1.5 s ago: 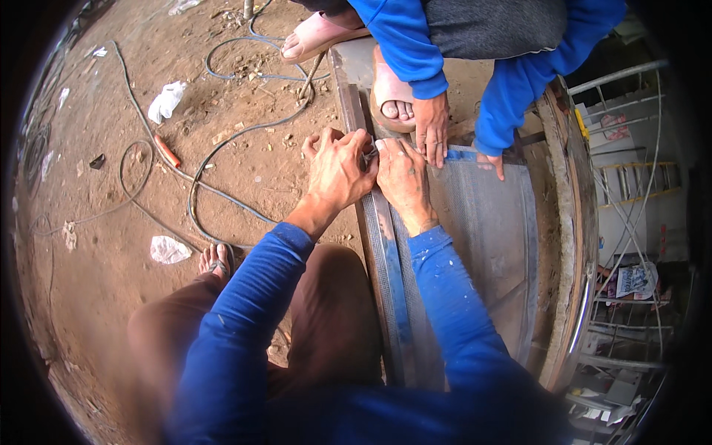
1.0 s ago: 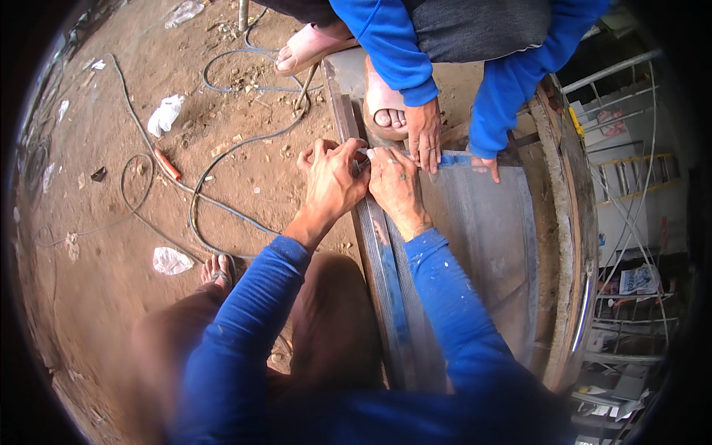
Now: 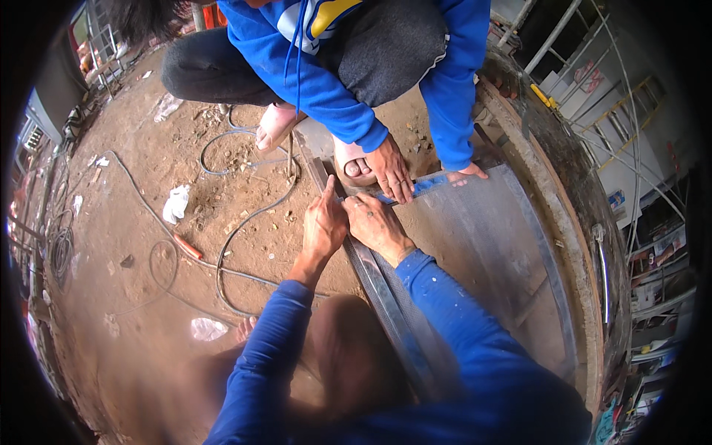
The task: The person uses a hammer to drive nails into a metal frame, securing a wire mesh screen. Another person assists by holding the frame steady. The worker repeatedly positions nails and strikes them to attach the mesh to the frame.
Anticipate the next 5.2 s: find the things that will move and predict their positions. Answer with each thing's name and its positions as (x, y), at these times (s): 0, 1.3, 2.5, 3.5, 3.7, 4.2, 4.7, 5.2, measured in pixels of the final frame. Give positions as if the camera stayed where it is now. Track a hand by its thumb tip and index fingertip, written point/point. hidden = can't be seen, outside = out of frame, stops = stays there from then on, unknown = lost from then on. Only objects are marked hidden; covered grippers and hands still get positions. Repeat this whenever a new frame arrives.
steel claw hammer: hidden (462, 249) (373, 197) (374, 190) (345, 243) (350, 231) stops
left hand: (339, 212)/(329, 176) (329, 221)/(316, 190) (328, 222)/(320, 190) (333, 221)/(321, 189) (329, 223)/(320, 190) (330, 223)/(321, 192) (332, 226)/(302, 184) (334, 222)/(308, 184)
right hand: (348, 208)/(349, 206) (458, 266)/(446, 265) (351, 227)/(366, 239) (354, 217)/(365, 233) (347, 246)/(365, 256) stops

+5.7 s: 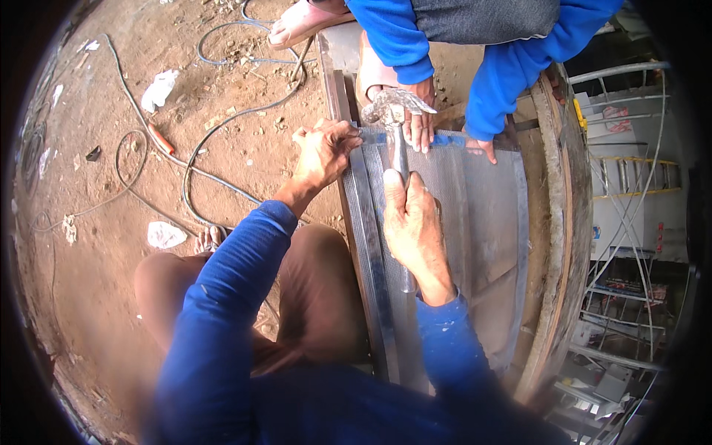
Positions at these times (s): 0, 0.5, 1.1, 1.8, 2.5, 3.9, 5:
steel claw hammer: (398, 158) (452, 141) (388, 164) (453, 129) (392, 168) (392, 166) (379, 220)
left hand: (358, 143)/(356, 140) (356, 144)/(354, 143) (355, 146)/(355, 144) (357, 143)/(354, 142) (356, 147)/(352, 145) (359, 145)/(354, 143) (352, 125)/(336, 111)
right hand: (388, 174)/(398, 193) (413, 167)/(416, 187) (389, 176)/(396, 196) (422, 157)/(420, 181) (389, 178)/(400, 190) (388, 178)/(395, 202) (372, 229)/(381, 245)

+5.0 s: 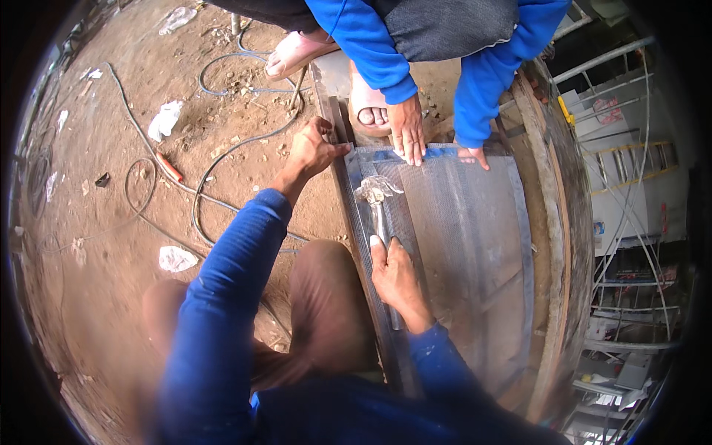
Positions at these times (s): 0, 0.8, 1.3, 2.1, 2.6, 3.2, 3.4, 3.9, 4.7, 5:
steel claw hammer: (380, 230) (401, 168) (432, 156) (433, 149) (400, 242) (380, 255) (403, 290) (420, 442) outside outside
left hand: (348, 145)/(333, 134) (347, 152)/(327, 143) (352, 149)/(331, 161) (347, 148)/(328, 160) (347, 148)/(330, 148) (356, 239)/(345, 239) (343, 237)/(335, 236) (337, 236)/(330, 230) (338, 227)/(331, 232) (349, 224)/(334, 217)
right hand: (374, 239)/(384, 255) (397, 180)/(402, 203) (408, 180)/(410, 201) (408, 170)/(406, 191) (369, 260)/(386, 265) (368, 274)/(375, 268) (389, 301)/(392, 303) outside outside outside

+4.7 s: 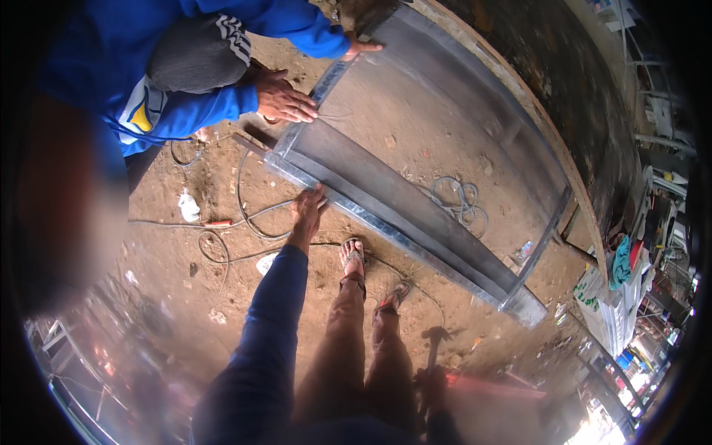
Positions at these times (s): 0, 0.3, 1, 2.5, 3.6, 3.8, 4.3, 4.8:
steel claw hammer: (433, 356) (433, 345) (484, 345) (500, 353) (453, 316) (435, 306) (476, 253) (385, 178)
small nail: hidden hidden hidden hidden hidden (318, 180) (306, 179) (335, 203)
left hand: (319, 185)/(321, 188) (325, 176)/(316, 176) (328, 186)/(309, 182) (612, 272)/(609, 274) (312, 181)/(312, 176) (321, 174)/(317, 168) (314, 180)/(310, 178) (339, 197)/(338, 200)
right hand: (420, 370)/(425, 373) (418, 360)/(422, 363) (472, 359)/(479, 356) (493, 356)/(489, 359) (442, 332)/(451, 334) (428, 324)/(437, 323) (469, 273)/(479, 273) (373, 202)/(380, 191)

